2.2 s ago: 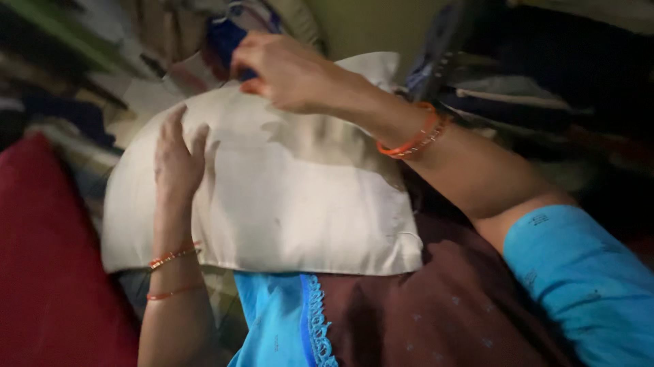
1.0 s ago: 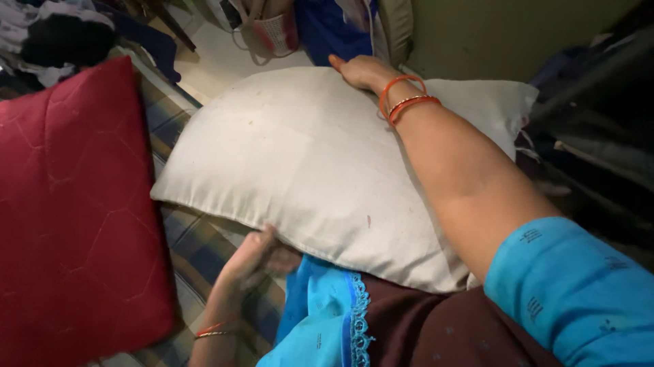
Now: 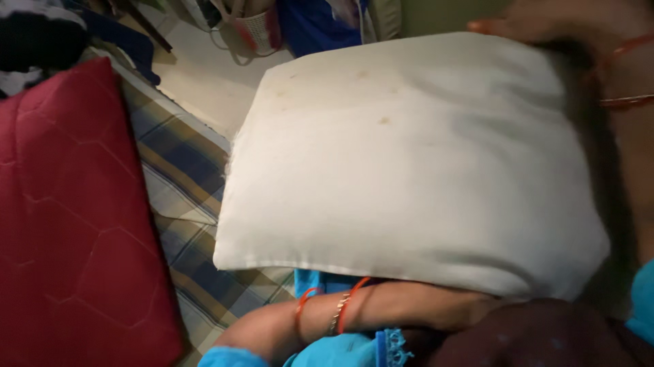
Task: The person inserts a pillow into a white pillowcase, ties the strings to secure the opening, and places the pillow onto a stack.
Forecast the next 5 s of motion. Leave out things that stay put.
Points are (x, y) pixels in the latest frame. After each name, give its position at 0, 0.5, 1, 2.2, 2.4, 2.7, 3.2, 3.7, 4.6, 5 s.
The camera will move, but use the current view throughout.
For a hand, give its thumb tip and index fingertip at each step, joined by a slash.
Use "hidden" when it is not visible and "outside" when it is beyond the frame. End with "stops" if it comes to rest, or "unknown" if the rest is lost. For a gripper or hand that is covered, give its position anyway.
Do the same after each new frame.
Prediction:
pillow in a white pillowcase: (414, 168) (434, 162) (464, 163) (455, 164) (448, 163) (449, 156) (449, 161) (460, 160) (447, 174) (445, 176)
left hand: (502, 301)/(512, 296) (389, 283)/(407, 272) (298, 133)/(295, 121) (267, 163)/(270, 173) (266, 192)/(273, 201) (258, 191)/(260, 211) (265, 188)/(262, 211) (268, 104)/(265, 103) (261, 62)/(259, 77) (260, 64)/(259, 80)
right hand: (481, 36)/(516, 53) (544, 60)/(568, 76) (320, 133)/(307, 117) (316, 94)/(313, 92) (307, 105)/(311, 99) (315, 234)/(281, 193) (395, 60)/(402, 44) (396, 1)/(416, 21) (326, 106)/(328, 68) (480, 43)/(497, 61)

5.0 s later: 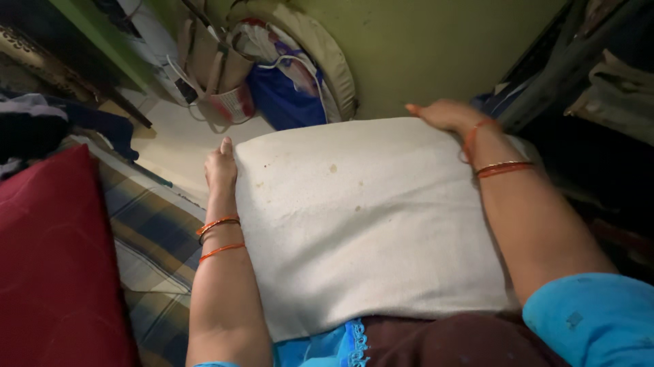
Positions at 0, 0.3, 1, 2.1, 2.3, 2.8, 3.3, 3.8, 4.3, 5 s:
pillow in a white pillowcase: (404, 219) (403, 221) (401, 219) (409, 216) (409, 221) (412, 218) (410, 220) (411, 220) (413, 221) (417, 224)
left hand: (227, 139)/(228, 151) (229, 143)/(221, 141) (248, 146)/(248, 144) (312, 149)/(287, 135) (348, 154)/(329, 133) (343, 158)/(340, 141) (331, 163)/(317, 146) (259, 172)/(249, 160) (256, 174)/(244, 162) (256, 179)/(244, 163)
right hand: (406, 107)/(426, 119) (414, 109)/(432, 119) (364, 130)/(364, 130) (341, 131)/(333, 132) (341, 134)/(333, 130) (341, 132)/(335, 129) (344, 135)/(330, 129) (345, 134)/(330, 131) (342, 134)/(330, 130) (343, 131)/(363, 136)

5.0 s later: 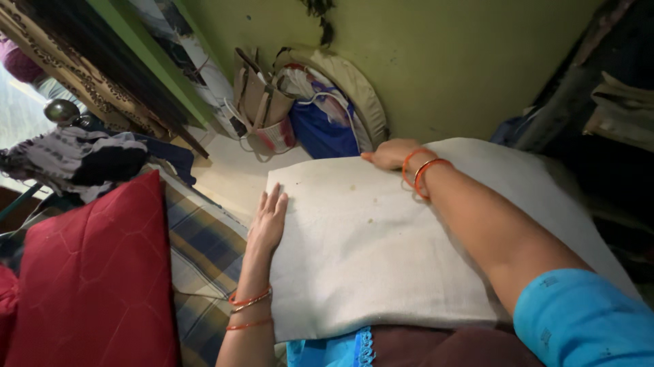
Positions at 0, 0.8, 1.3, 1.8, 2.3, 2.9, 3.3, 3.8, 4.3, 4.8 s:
pillow in a white pillowcase: (434, 243) (436, 243) (426, 247) (412, 242) (345, 215) (366, 238) (366, 233) (366, 234) (363, 236) (370, 231)
left hand: (283, 195)/(275, 183) (295, 171)/(295, 166) (260, 249)/(262, 242) (243, 272)/(244, 265) (224, 270)/(214, 266) (208, 300)/(160, 324) (263, 220)/(254, 209) (282, 213)/(269, 200) (310, 199)/(300, 179) (271, 185)/(269, 171)
right hand: (362, 155)/(383, 160) (370, 154)/(388, 160) (390, 140)/(408, 157) (388, 141)/(405, 155) (318, 96)/(339, 106) (298, 174)/(301, 154) (286, 218)/(283, 194) (342, 160)/(347, 163) (337, 158)/(352, 158) (288, 173)/(290, 172)

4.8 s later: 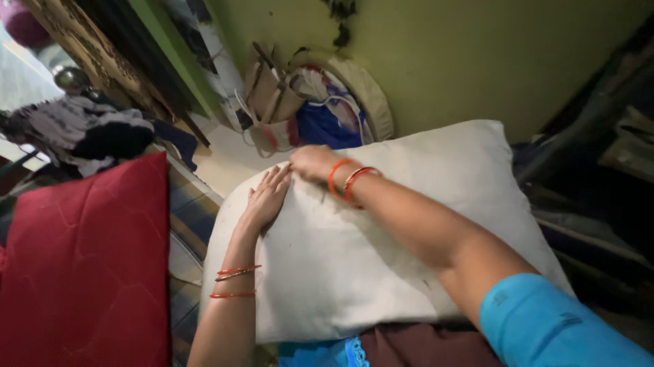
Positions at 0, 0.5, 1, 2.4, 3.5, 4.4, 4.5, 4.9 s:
pillow in a white pillowcase: (378, 236) (378, 225) (377, 219) (370, 234) (379, 225) (376, 221) (377, 220) (373, 225)
left hand: (286, 179)/(284, 165) (265, 185)/(267, 175) (215, 247)/(212, 234) (202, 307)/(181, 295) (289, 221)/(290, 199) (289, 211)/(277, 197) (298, 207)/(283, 192) (354, 202)/(339, 179)
right hand: (303, 169)/(305, 168) (282, 164)/(297, 171) (238, 214)/(230, 202) (234, 196)/(231, 183) (300, 206)/(295, 191) (297, 198)/(292, 185) (299, 195)/(293, 183) (348, 176)/(342, 166)

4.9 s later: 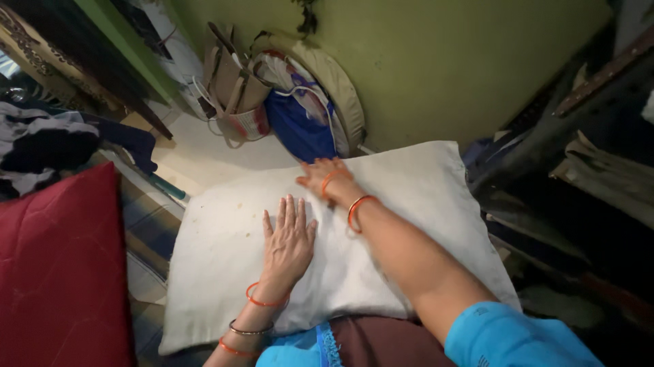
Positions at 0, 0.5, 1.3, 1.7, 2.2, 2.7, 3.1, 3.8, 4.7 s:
left hand: (313, 225)/(297, 200) (316, 229)/(303, 203) (326, 229)/(313, 203) (326, 229)/(314, 204) (329, 225)/(318, 199) (295, 164)/(283, 171) (312, 160)/(300, 168) (414, 135)/(407, 136) (466, 190)/(448, 150)
right hand: (310, 189)/(304, 177) (362, 166)/(370, 157) (411, 161)/(424, 166) (318, 202)/(314, 189) (393, 161)/(401, 161) (352, 172)/(361, 167) (402, 134)/(418, 146) (470, 131)/(470, 130) (466, 138)/(464, 135)

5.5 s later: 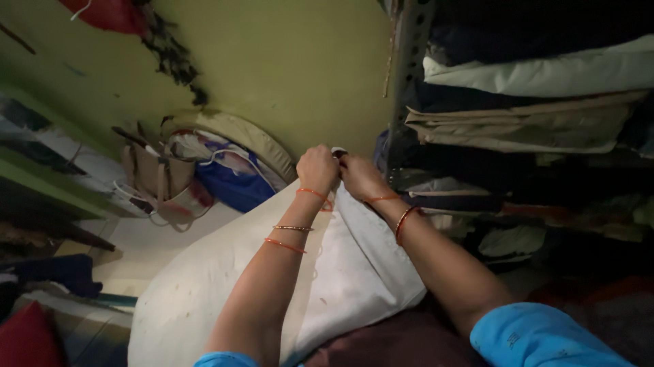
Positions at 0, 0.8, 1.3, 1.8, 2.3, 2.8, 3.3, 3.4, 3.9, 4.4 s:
pillow in a white pillowcase: (281, 280) (285, 272) (282, 270) (283, 269) (284, 282) (280, 275) (281, 278) (281, 282) (286, 320) (310, 297)
left hand: (329, 157)/(325, 159) (333, 147)/(327, 153) (331, 143)/(335, 135) (337, 151)/(342, 148) (358, 114)/(361, 105) (316, 138)/(317, 127) (330, 179)/(324, 165) (332, 183)/(325, 165) (324, 188)/(343, 167) (383, 214)/(383, 195)
right hand: (341, 166)/(340, 166) (333, 173)/(334, 176) (315, 175)/(308, 162) (345, 168)/(343, 175) (382, 129)/(379, 133) (383, 160)/(380, 159) (353, 181)/(344, 176) (347, 181)/(333, 178) (341, 230)/(326, 197) (429, 198)/(427, 187)

